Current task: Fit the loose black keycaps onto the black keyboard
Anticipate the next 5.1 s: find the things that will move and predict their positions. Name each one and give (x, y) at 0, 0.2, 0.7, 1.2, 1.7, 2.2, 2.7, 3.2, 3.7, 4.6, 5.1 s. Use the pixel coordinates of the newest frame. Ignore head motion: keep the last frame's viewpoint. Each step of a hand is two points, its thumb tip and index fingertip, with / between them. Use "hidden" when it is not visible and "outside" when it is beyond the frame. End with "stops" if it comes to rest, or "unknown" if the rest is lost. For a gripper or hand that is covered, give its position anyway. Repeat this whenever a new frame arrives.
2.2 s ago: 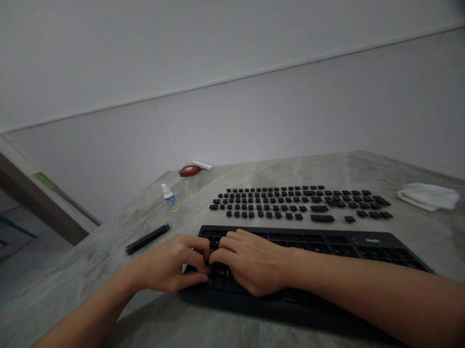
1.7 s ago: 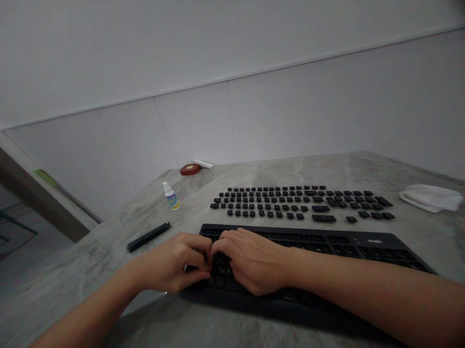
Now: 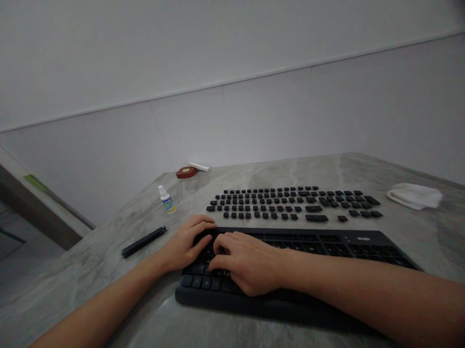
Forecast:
small black keycap: (226, 215) (226, 215) (226, 215) (212, 221) (205, 220) (210, 232) (217, 272) (220, 271) (219, 271) (216, 275) (216, 273)
left hand: (210, 234)/(218, 230) (218, 236)/(227, 225) (218, 239)/(230, 223) (216, 227)/(219, 223) (203, 220)/(208, 219) (208, 234)/(207, 236) (214, 274)/(216, 282) (217, 272)/(212, 282) (218, 273)/(215, 279) (215, 276)/(218, 288) (214, 276)/(212, 288)
right hand: (227, 273)/(210, 270) (225, 273)/(209, 270) (225, 272)/(210, 269) (235, 244)/(226, 245) (237, 244)/(227, 246) (237, 242)/(227, 243) (238, 244)/(228, 244) (238, 245)/(228, 246) (238, 244)/(228, 247) (237, 274)/(222, 278) (235, 269)/(216, 271)

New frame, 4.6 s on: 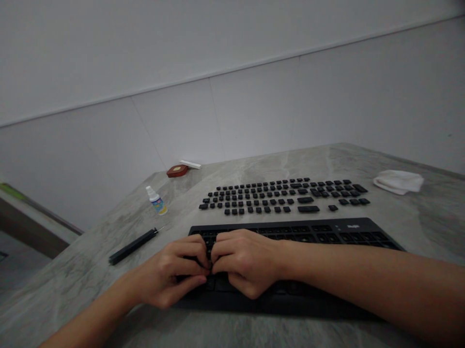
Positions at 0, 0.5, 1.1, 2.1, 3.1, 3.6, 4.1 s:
left hand: (207, 277)/(211, 289) (206, 277)/(205, 290) (206, 276)/(202, 291) (208, 277)/(198, 293) (215, 209)/(218, 213) (225, 210)/(228, 215) (227, 212)/(226, 219)
right hand: (230, 272)/(216, 278) (228, 268)/(208, 272) (233, 277)/(226, 282) (233, 282)/(226, 283) (226, 285)/(222, 282) (253, 224)/(254, 229) (252, 231)/(254, 235)

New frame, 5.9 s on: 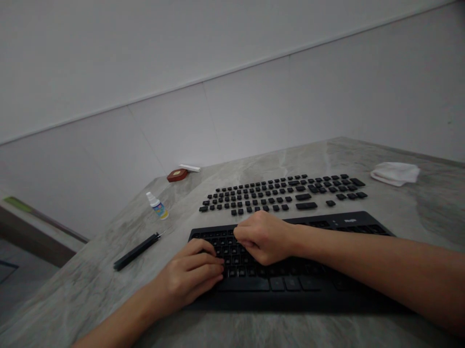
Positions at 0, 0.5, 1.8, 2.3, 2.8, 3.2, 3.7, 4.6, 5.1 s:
left hand: (218, 275)/(226, 270) (219, 271)/(222, 276) (219, 271)/(225, 278) (215, 275)/(223, 282) (214, 278)/(223, 287) (213, 279)/(223, 289) (215, 277)/(218, 289) (217, 279)/(212, 298) (208, 261)/(217, 266)
right hand: (250, 244)/(251, 248) (251, 246)/(251, 249) (251, 247)/(250, 251) (250, 269)/(245, 273) (248, 287)/(243, 287) (248, 282)/(240, 284) (249, 282)/(243, 285) (251, 284)/(246, 287) (247, 271)/(242, 274)

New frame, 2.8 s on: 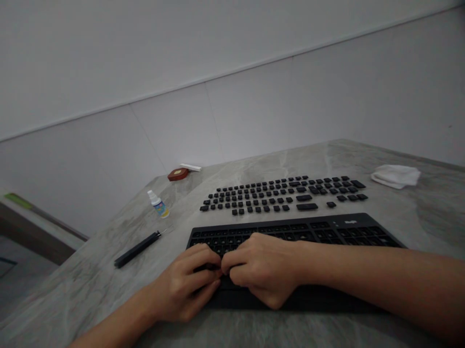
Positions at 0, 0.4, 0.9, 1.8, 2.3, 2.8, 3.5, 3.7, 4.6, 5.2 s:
small black keycap: (235, 213) (235, 213) (235, 213) (235, 213) (235, 213) (235, 213) (235, 213) (235, 213) (230, 212) (234, 233)
left hand: (215, 276)/(224, 286) (214, 277)/(223, 287) (216, 276)/(219, 287) (218, 278)/(213, 296) (209, 259)/(218, 265) (211, 267)/(224, 260) (229, 228)/(234, 213) (222, 209)/(231, 208) (227, 214)/(230, 217) (230, 232)/(235, 239)
right hand: (249, 286)/(243, 286) (248, 281)/(241, 283) (250, 281)/(243, 284) (251, 283)/(247, 286) (247, 270)/(242, 273) (246, 271)/(242, 276) (243, 231)/(249, 232) (250, 207)/(258, 208) (253, 230)/(260, 235) (252, 223)/(259, 227)

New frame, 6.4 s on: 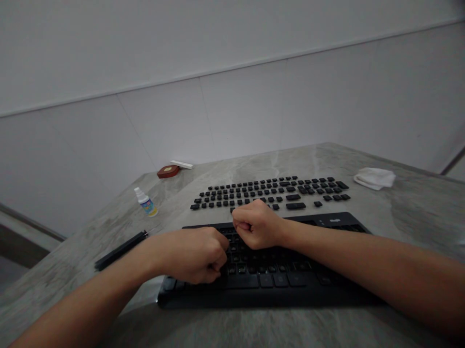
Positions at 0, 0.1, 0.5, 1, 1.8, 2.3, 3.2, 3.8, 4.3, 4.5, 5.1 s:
left hand: (212, 272)/(204, 280) (213, 272)/(205, 280) (215, 273)/(206, 280) (216, 276)/(209, 281) (213, 283)/(204, 288) (213, 280)/(202, 287) (215, 292)/(201, 296) (208, 291)/(199, 275) (231, 221)/(229, 225) (230, 219)/(236, 215) (232, 221)/(238, 215)
right hand: (243, 227)/(249, 231) (242, 228)/(249, 231) (243, 228)/(249, 231) (245, 240)/(246, 243) (247, 263)/(224, 270) (246, 263)/(222, 270) (241, 270)/(231, 278) (242, 267)/(221, 276) (241, 222)/(238, 230) (243, 214)/(241, 222) (249, 235)/(252, 241)

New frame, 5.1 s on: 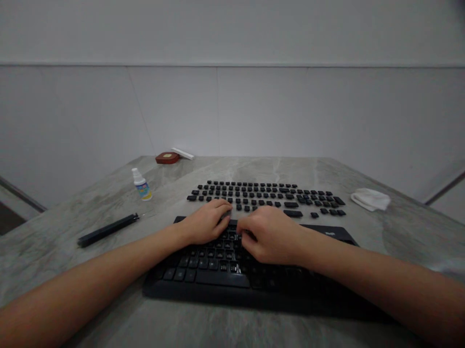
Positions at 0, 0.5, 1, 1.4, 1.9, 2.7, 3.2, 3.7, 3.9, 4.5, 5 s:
small black keycap: (229, 212) (228, 212) (226, 209) (234, 233) (226, 270) (227, 269) (226, 269) (225, 269) (226, 269) (229, 266) (227, 263)
left hand: (229, 217)/(235, 213) (230, 218)/(231, 218) (224, 211)/(228, 215) (234, 235)/(234, 234) (231, 274)/(228, 274) (232, 277)/(229, 274) (229, 282)/(232, 278) (228, 286)/(231, 279) (230, 283)/(232, 276) (218, 268)/(232, 267) (214, 266)/(225, 266)
right hand: (246, 234)/(247, 240) (256, 245)/(245, 250) (257, 246)/(246, 252) (255, 241)/(240, 242) (255, 244)/(240, 248) (254, 245)/(241, 250) (254, 245)/(246, 253) stops

